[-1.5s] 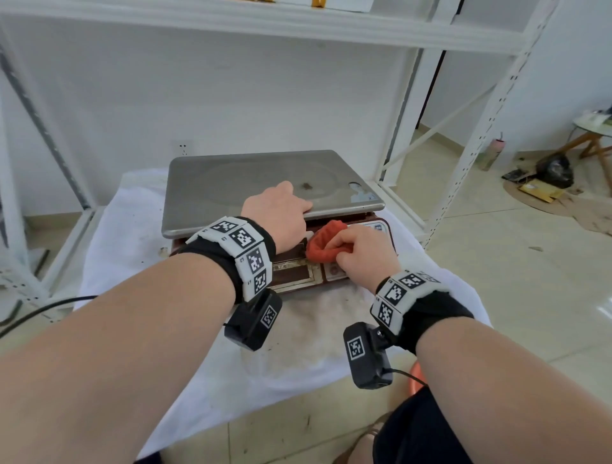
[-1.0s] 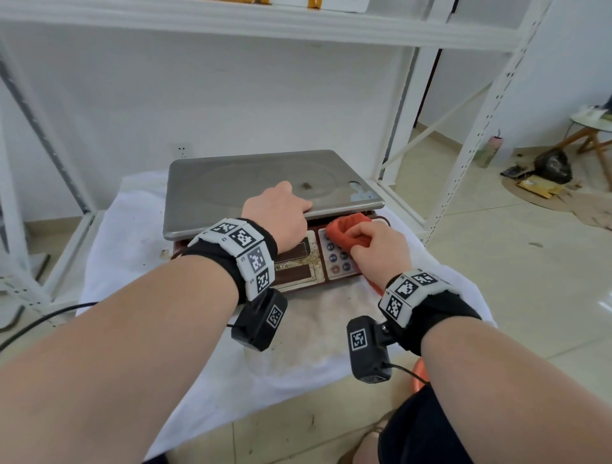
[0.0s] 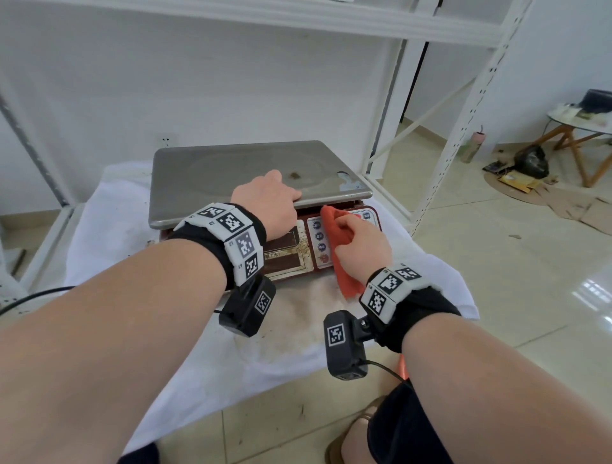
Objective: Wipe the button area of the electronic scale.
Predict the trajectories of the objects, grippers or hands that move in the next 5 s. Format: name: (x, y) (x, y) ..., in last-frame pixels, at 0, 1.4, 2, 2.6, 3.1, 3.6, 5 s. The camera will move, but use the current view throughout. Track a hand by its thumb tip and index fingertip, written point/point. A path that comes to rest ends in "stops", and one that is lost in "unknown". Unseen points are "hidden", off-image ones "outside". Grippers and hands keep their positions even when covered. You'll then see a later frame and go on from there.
red cleaning cloth: (338, 241) (313, 223) (319, 215) (342, 231) (344, 220) (331, 235) (347, 224)
left hand: (286, 200)/(301, 194) (294, 231)/(311, 214) (294, 234)/(312, 209) (322, 218)/(332, 204) (316, 214)/(327, 208) (305, 220)/(320, 216) (250, 197)/(261, 188)
right hand: (341, 244)/(328, 223) (325, 217)/(312, 188) (360, 191)/(346, 198) (364, 196)/(334, 222) (365, 201)/(350, 200) (351, 208)/(331, 213) (350, 213)/(342, 195)

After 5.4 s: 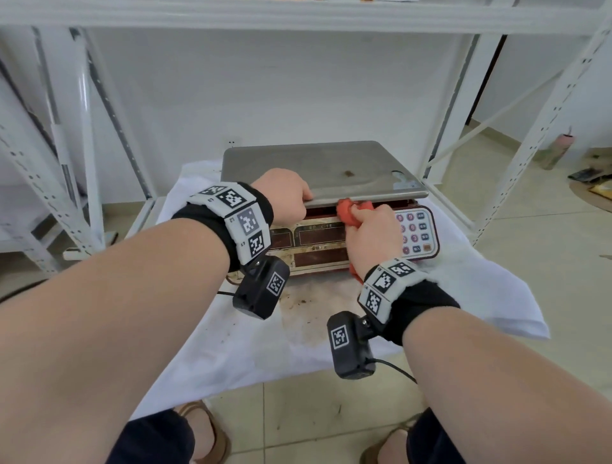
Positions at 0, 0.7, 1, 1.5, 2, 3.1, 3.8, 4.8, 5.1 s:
red cleaning cloth: (352, 213) (362, 215) (345, 215) (349, 234) (352, 236) (347, 219) (336, 213) (325, 221) (344, 218)
left hand: (295, 200)/(313, 192) (294, 197)/(314, 192) (297, 196)/(314, 193) (294, 200)/(313, 195) (292, 203)/(312, 194) (286, 200)/(313, 191) stops
right hand: (354, 218)/(345, 213) (365, 218)/(363, 212) (354, 221)/(343, 213) (357, 236)/(350, 232) (357, 233)/(351, 231) (356, 222)/(345, 213) (345, 229)/(325, 215) (336, 231)/(324, 215) (351, 221)/(338, 212)

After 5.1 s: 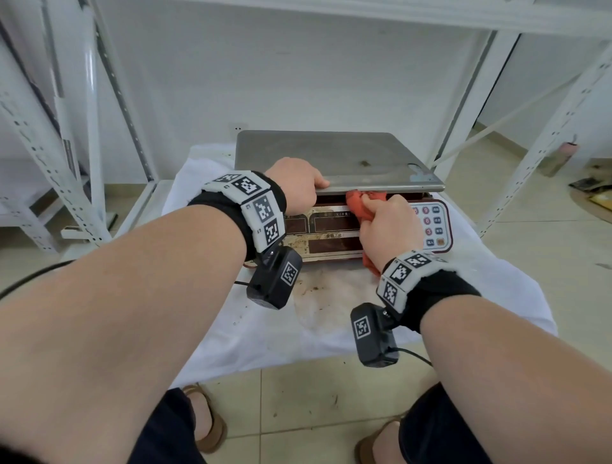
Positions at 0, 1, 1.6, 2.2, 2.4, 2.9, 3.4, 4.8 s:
red cleaning cloth: (361, 207) (362, 218) (366, 241) (365, 240) (353, 232) (350, 237) (351, 239) (356, 228)
right hand: (368, 210)/(355, 201) (365, 220)/(351, 210) (367, 227)/(360, 225) (365, 226)/(359, 226) (363, 237)/(353, 235) (358, 236)/(351, 233) (360, 233)/(355, 226) (360, 218)/(349, 210)

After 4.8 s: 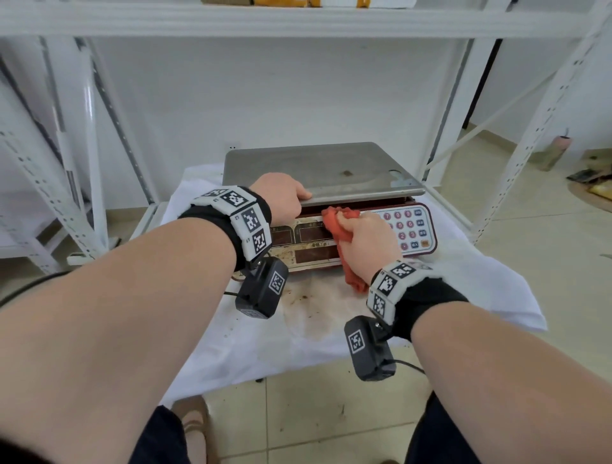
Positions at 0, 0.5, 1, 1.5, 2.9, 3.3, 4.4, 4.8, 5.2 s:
red cleaning cloth: (339, 235) (366, 229) (367, 210) (371, 218) (328, 224) (307, 227) (318, 227) (298, 229) (281, 236)
left hand: (288, 195)/(311, 189) (290, 193)/(311, 189) (290, 188)/(309, 190) (290, 193)/(312, 189) (240, 200)/(266, 191) stops
right hand: (342, 226)/(332, 218) (370, 214)/(362, 215) (369, 221)/(363, 203) (374, 212)/(362, 204) (334, 220)/(323, 210) (314, 222)/(304, 211) (322, 220)/(311, 206) (301, 226)/(287, 213) (290, 241)/(273, 223)

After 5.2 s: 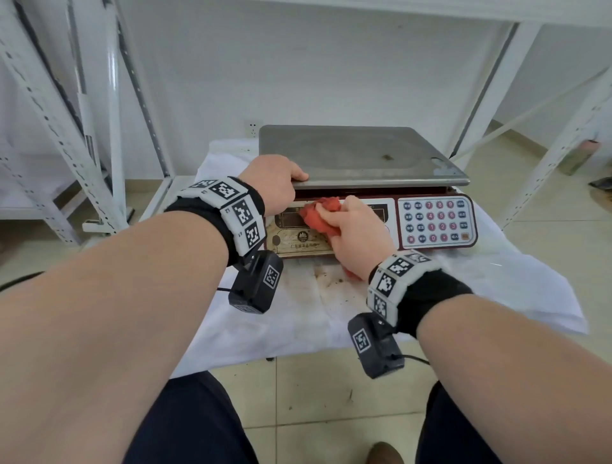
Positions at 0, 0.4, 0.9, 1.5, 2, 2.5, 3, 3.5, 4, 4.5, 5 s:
red cleaning cloth: (320, 217) (317, 205) (301, 209) (303, 206) (285, 200) (275, 202) (271, 204) (265, 205) (263, 210) (268, 249) (312, 233)
left hand: (281, 177)/(307, 169) (279, 178)/(306, 169) (276, 182)/(305, 170) (245, 178)/(277, 170) (247, 178)/(276, 171) (249, 181)/(278, 172) (248, 181)/(277, 172) (249, 181)/(278, 174) (246, 178)/(275, 173) (243, 178)/(276, 172) (263, 182)/(286, 173)
right hand: (330, 222)/(313, 203) (328, 215)/(314, 195) (311, 211)/(297, 199) (308, 207)/(298, 202) (295, 205)/(284, 198) (283, 207)/(270, 196) (274, 205)/(259, 191) (270, 207)/(250, 197) (263, 217)/(247, 204) (281, 251)/(259, 245) (310, 223)/(281, 206)

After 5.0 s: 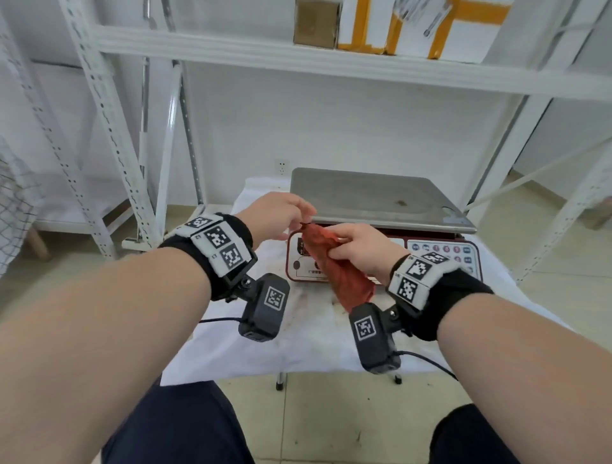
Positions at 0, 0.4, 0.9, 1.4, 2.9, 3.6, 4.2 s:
red cleaning cloth: (335, 265) (316, 242) (309, 244) (286, 246) (307, 246) (300, 239) (292, 284)
left hand: (297, 219)/(316, 213) (298, 254)/(321, 241) (297, 242)/(312, 239) (282, 225)/(289, 223) (294, 266)/(315, 247) (306, 238)/(303, 241) (297, 281)/(299, 279)
right hand: (333, 256)/(310, 240) (323, 224)/(312, 203) (317, 227)/(311, 222) (303, 258)/(299, 256) (365, 240)/(362, 235) (366, 242)/(362, 234) (367, 252)/(363, 243)

